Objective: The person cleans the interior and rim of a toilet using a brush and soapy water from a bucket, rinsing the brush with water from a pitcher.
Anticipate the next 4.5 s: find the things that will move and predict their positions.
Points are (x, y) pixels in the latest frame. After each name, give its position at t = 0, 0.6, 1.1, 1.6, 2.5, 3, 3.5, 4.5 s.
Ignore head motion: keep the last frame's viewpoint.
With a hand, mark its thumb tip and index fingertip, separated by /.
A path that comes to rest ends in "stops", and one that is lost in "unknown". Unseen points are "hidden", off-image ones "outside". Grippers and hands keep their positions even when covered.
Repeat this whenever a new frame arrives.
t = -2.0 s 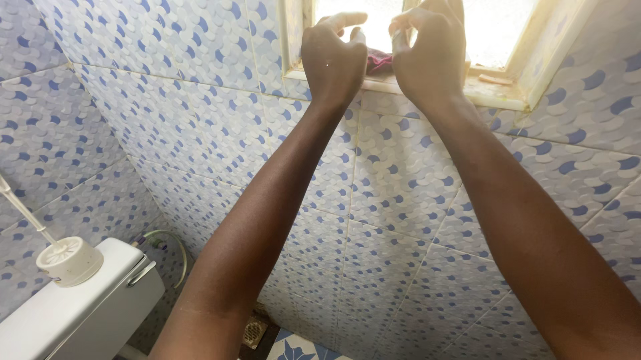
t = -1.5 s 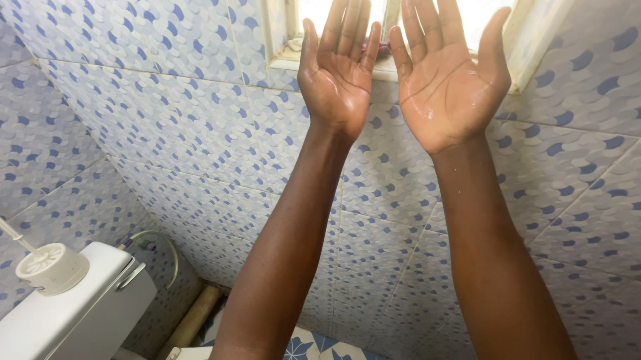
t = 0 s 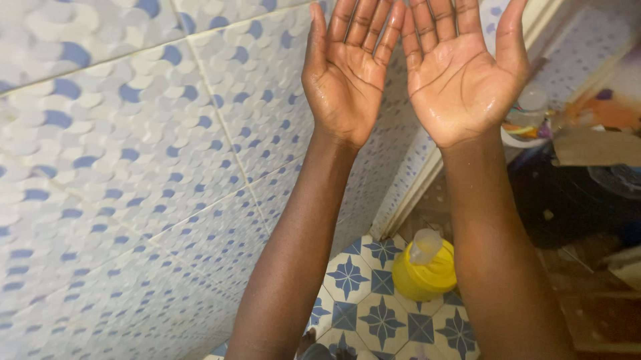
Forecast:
translucent plastic pitcher: (425, 246) (425, 246) (425, 246) (425, 246) (456, 207) (472, 192) (483, 187) (473, 178)
left hand: (311, 15)/outside (421, 65)/(468, 56) (446, 124)/(487, 120) (469, 166)/(482, 165) (450, 184)/(450, 182) (464, 162)/(467, 157) (485, 137)/(490, 139) (474, 118)/(489, 131)
right hand: (524, 9)/outside (609, 111)/(559, 68) (579, 176)/(538, 137) (541, 200)/(515, 179) (478, 206)/(471, 196) (502, 186)/(488, 173) (538, 159)/(527, 149) unknown

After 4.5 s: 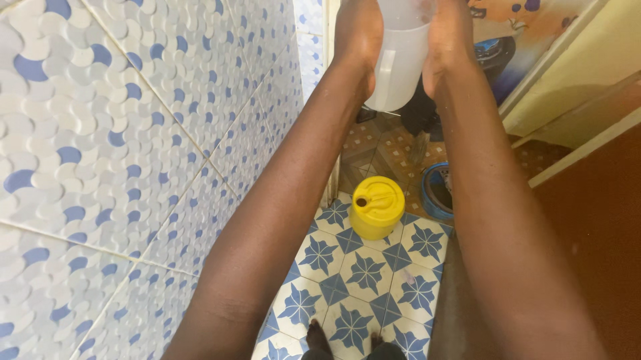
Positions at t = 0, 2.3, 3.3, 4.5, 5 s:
translucent plastic pitcher: (401, 52) (122, 189) outside hidden hidden
left hand: outside/(395, 9) outside/(33, 165) unknown

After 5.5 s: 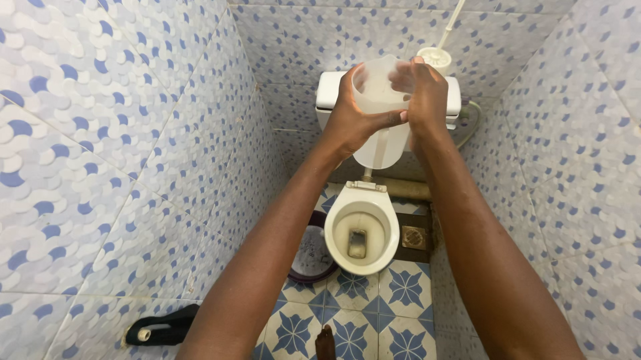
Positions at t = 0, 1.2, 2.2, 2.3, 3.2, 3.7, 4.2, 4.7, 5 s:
translucent plastic pitcher: (381, 108) (293, 219) (306, 220) (305, 219) (311, 236) (308, 229) (305, 226) stops
left hand: (406, 120)/(360, 65) (299, 218)/(283, 208) (297, 220)/(299, 217) (296, 219)/(296, 217) (296, 253)/(293, 243) (295, 246)/(294, 241) (289, 243)/(281, 237) (287, 245)/(276, 241) (290, 247)/(278, 243)
right hand: (418, 62)/(398, 69) (296, 207)/(296, 199) (305, 228)/(312, 218) (306, 226)/(313, 214) (311, 247)/(305, 233) (305, 242)/(298, 231) (309, 240)/(296, 231) (306, 241)/(292, 235) (301, 246)/(293, 238)

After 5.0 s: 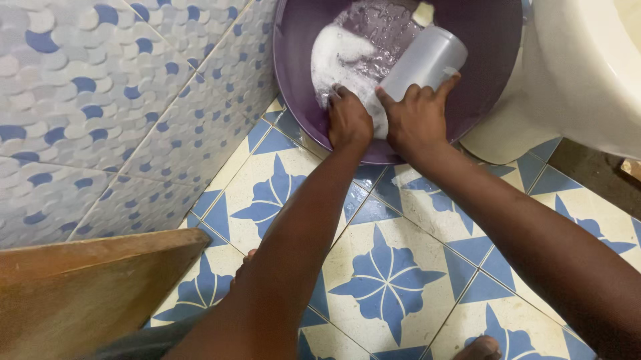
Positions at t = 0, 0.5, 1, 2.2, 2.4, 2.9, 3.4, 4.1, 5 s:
translucent plastic pitcher: (423, 68) (438, 84) (405, 129) outside outside hidden hidden hidden hidden
left hand: (362, 112)/(334, 89) (362, 113)/(344, 97) (353, 95)/(341, 73) outside outside unknown
right hand: (392, 121)/(381, 91) (385, 123)/(383, 97) (383, 100)/(389, 84) outside outside unknown

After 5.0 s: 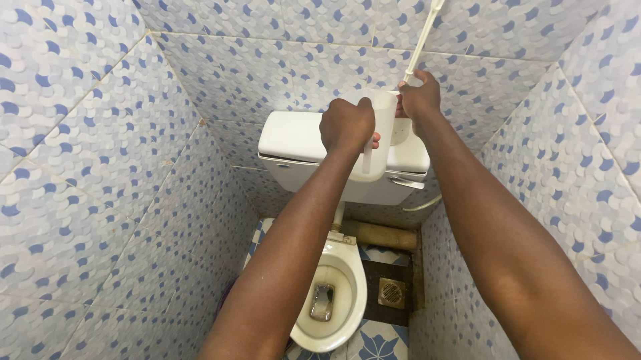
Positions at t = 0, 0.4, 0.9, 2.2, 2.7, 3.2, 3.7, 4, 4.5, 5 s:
translucent plastic pitcher: (375, 134) (377, 135) (360, 136) (304, 241) (305, 266) (306, 280) (308, 278) (311, 279) (313, 293) (310, 283)
white toilet brush: (415, 60) (407, 63) (408, 46) (338, 268) (334, 273) (324, 272) (326, 280) (328, 280) (351, 311) (349, 312)
left hand: (364, 103)/(367, 122) (368, 102)/(372, 119) (337, 105)/(345, 125) (286, 219)/(290, 216) (301, 251)/(293, 237) (306, 275)/(297, 257) (310, 279)/(304, 260) (314, 279)/(307, 260) (318, 287)/(314, 270) (322, 281)/(316, 268)
right hand: (401, 84)/(414, 72) (399, 73)/(399, 77) (402, 54)/(400, 50) (343, 246)/(346, 226) (342, 263)/(339, 254) (337, 269)/(336, 266) (340, 283)/(338, 275) (341, 281)/(339, 274) (342, 291)/(339, 284) (341, 295)/(336, 288)

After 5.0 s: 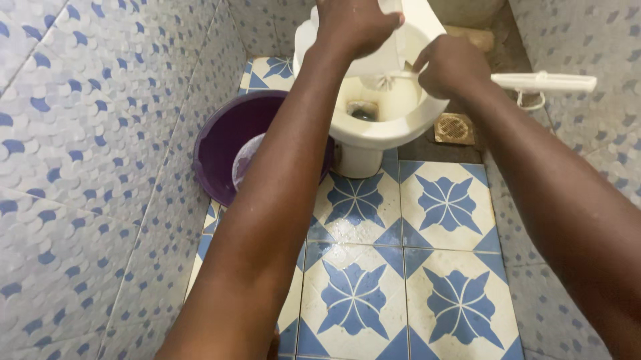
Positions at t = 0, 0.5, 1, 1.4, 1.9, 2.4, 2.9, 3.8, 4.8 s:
translucent plastic pitcher: (367, 48) (350, 61) (322, 38) (315, 24) (315, 28) (320, 31) (321, 34) (312, 1) (328, 2)
white toilet brush: (476, 80) (481, 77) (489, 74) (466, 61) (455, 45) (456, 58) (466, 59) (463, 36) (421, 77)
left hand: (401, 23)/outside (391, 42)/(379, 17) outside outside outside (373, 14)/outside (372, 20)/outside outside outside
right hand: (431, 79)/(416, 71) (431, 80)/(418, 74) (435, 90)/(422, 88) (420, 80)/(418, 78) (409, 78)/(410, 75) (415, 85)/(411, 85) (416, 83)/(417, 80) (417, 63)/(418, 60) (368, 86)/(357, 82)

